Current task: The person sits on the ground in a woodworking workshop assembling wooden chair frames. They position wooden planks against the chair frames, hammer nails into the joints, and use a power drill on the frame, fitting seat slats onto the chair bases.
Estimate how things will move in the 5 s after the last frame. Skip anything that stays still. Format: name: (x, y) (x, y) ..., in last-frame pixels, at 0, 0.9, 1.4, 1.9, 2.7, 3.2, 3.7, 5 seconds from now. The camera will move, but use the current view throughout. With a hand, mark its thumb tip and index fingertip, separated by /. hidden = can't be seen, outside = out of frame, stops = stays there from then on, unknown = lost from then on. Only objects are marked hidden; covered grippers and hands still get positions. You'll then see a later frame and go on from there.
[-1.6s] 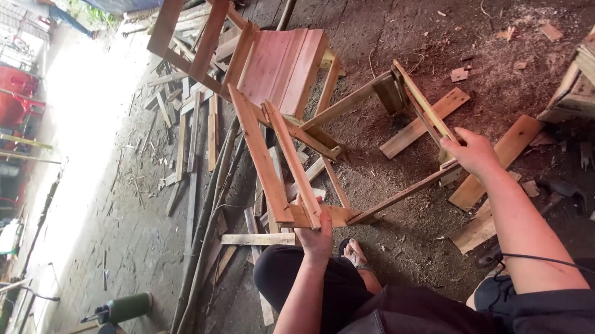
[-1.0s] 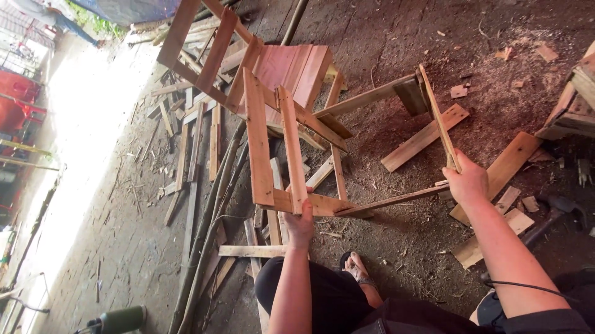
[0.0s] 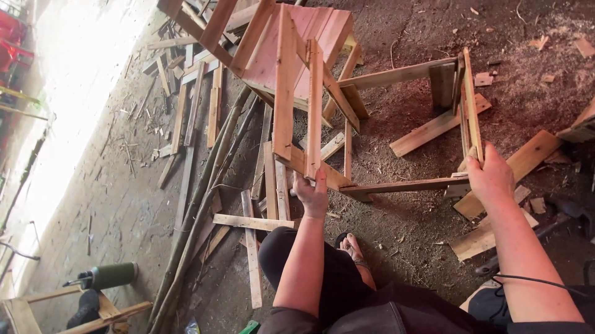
seatless wooden chair frame: (358, 121) (350, 107) (356, 116) (356, 123) (325, 99) (403, 97) (413, 125) (446, 133)
left hand: (321, 168)/(314, 162) (321, 147)/(323, 147) (328, 164)/(333, 160) (324, 174)/(327, 161) (276, 179)/(285, 156) (349, 174)/(332, 152) (390, 205)/(401, 206) (380, 210)/(384, 212)
right hand: (470, 155)/(477, 154) (466, 162)/(475, 146) (540, 200)/(538, 203) (519, 183)/(521, 179) (476, 65)/(491, 6) (508, 70)/(531, 52) (450, 114)/(445, 42) (436, 191)/(436, 196)

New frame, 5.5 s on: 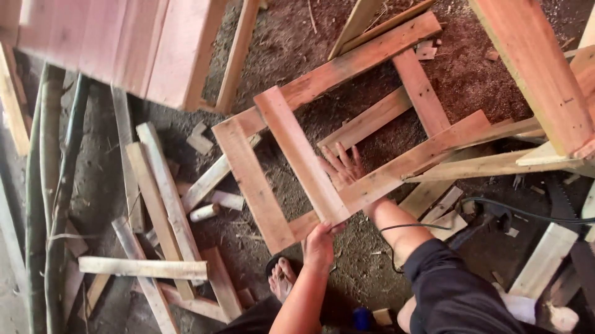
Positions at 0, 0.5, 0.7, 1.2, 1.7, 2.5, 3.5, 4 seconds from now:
seatless wooden chair frame: (400, 121) (405, 134) (414, 140) (406, 126) (399, 131) (399, 141) (396, 130) (410, 128)
claw hammer: (474, 221) (474, 221) (474, 221) (474, 221) (474, 221) (474, 221) (485, 229) (502, 277)
reddish plank with nail holes: (365, 123) (403, 127) (415, 137) (469, 179) (372, 210) (343, 204) (352, 194) (352, 194)
orange-brown plank: (432, 188) (432, 188) (432, 188) (448, 190) (375, 210) (352, 209) (366, 214) (366, 214)
left hand: (328, 224)/(329, 222) (321, 218)/(322, 216) (324, 216)/(326, 216) (324, 216)/(326, 216) (325, 213)/(327, 216) (322, 210)/(320, 216) (321, 204)/(322, 203) (327, 209)/(328, 213)
right hand: (333, 176)/(318, 159) (376, 196)/(376, 192) (384, 177)/(405, 162) (430, 190)/(475, 183) (363, 222)/(365, 196) (364, 219)/(362, 204) (471, 227)/(485, 233) (489, 275)/(497, 277)

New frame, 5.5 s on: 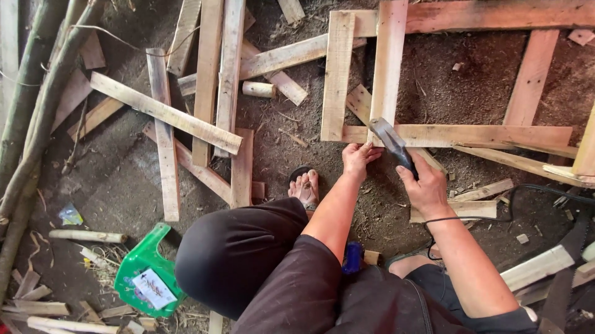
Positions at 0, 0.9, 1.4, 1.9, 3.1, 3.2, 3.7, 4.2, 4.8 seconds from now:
seatless wooden chair frame: (483, 83) (486, 80) (491, 75) (489, 65) outside outside outside outside outside
claw hammer: (402, 156) (401, 153) (423, 181) (456, 212) (478, 219) (494, 225) (530, 279) (524, 286) (485, 331)
left hand: (368, 143)/(366, 145) (369, 141)/(367, 141) (366, 139)/(361, 139) (360, 125)/(353, 126) (420, 126)/(409, 106) (442, 141)/(431, 120) outside/(568, 226) outside outside
right hand: (395, 168)/(403, 154) (394, 167)/(402, 152) (408, 201)/(418, 198) (441, 223)/(444, 214) (453, 233)/(468, 216) (466, 242)/(484, 223) (493, 285)/(513, 261) (485, 286)/(505, 265) (459, 333)/(468, 305)

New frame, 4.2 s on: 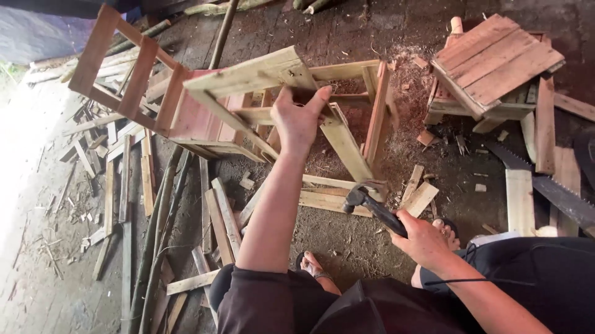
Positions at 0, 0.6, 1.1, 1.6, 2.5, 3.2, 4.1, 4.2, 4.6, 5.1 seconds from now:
seatless wooden chair frame: (311, 116) (294, 142) (288, 144) (288, 144) (292, 138) (298, 140) (298, 136) stops
claw hammer: (379, 212) (359, 241) (295, 223) (294, 205) (281, 203) (271, 207) (272, 203) (271, 204) (266, 206) (263, 203)
left hand: (323, 88)/(306, 96) (300, 157)/(298, 149) (247, 206)/(279, 195) (308, 204)/(305, 192) (304, 197)/(290, 188) (289, 205)/(281, 189) (291, 208)/(276, 184) (289, 210)/(275, 185) (279, 210)/(274, 187) (275, 208)/(273, 192)
right hand: (394, 239)/(395, 218) (376, 271)/(367, 247) (293, 237)/(298, 226) (329, 177)/(326, 163) (270, 140)/(284, 151) (275, 149)/(297, 154) (316, 182)/(298, 165) (316, 181)/(301, 168) (309, 183)/(302, 165) (309, 182)/(301, 165)

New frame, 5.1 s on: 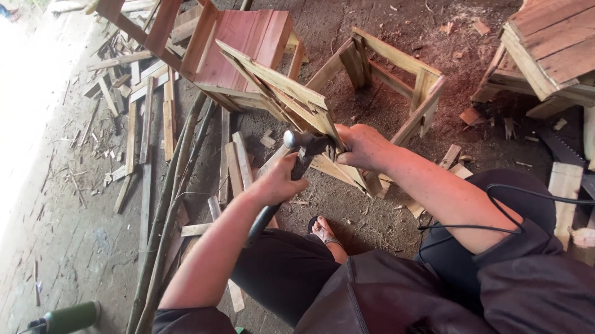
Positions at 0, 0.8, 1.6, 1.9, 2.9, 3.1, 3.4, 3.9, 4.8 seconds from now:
claw hammer: (290, 176) (291, 178) (292, 184) (292, 187) (306, 185) (306, 190) (283, 218) (289, 210) (301, 195)
short wide pale board: (439, 188) (439, 188) (439, 188) (439, 188) (439, 188) (439, 188) (445, 175) (444, 172) (422, 234)
left hand: (303, 183)/(301, 165) (299, 190)/(294, 165) (305, 192)/(301, 180) (310, 187)/(303, 191) (323, 185)/(314, 182) (328, 195)/(309, 202) (306, 222)/(302, 223) (298, 234)/(290, 220) (316, 206)/(310, 210)
right hand: (341, 159)/(334, 139) (333, 172)/(337, 155) (335, 170)/(331, 147) (334, 171)/(323, 140) (390, 191)/(389, 188) (422, 197)/(424, 198) (421, 216)/(429, 194) (428, 196)/(436, 182) (435, 178)/(439, 178)

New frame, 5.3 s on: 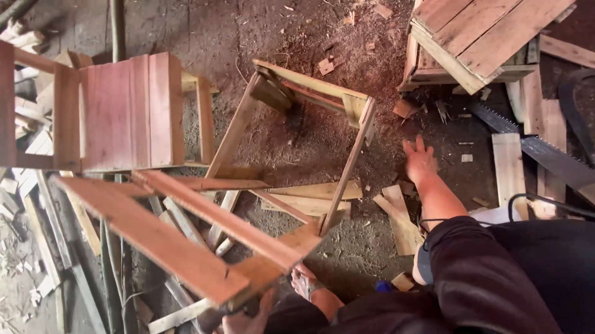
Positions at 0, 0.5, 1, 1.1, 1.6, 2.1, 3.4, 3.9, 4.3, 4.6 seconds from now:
seatless wooden chair frame: (256, 190) (256, 190) (256, 190) (256, 190) (256, 190) (213, 214) (229, 199) (232, 190) (244, 167) (251, 166)
claw hammer: hidden hidden hidden hidden (259, 243) (247, 269) (241, 245) (239, 249) (239, 248) (242, 245)
small square wood block: (405, 109) (405, 109) (386, 101) (383, 103) (316, 182) outside outside hidden hidden hidden
right hand: (414, 163)/(405, 146) (396, 130)/(403, 118) (388, 124)/(392, 112) (389, 125)/(390, 108) (420, 124)/(418, 107) (246, 266)/(229, 267) (204, 258)/(196, 236) (245, 271)/(217, 216) (276, 232)/(257, 213) (275, 229)/(253, 207)

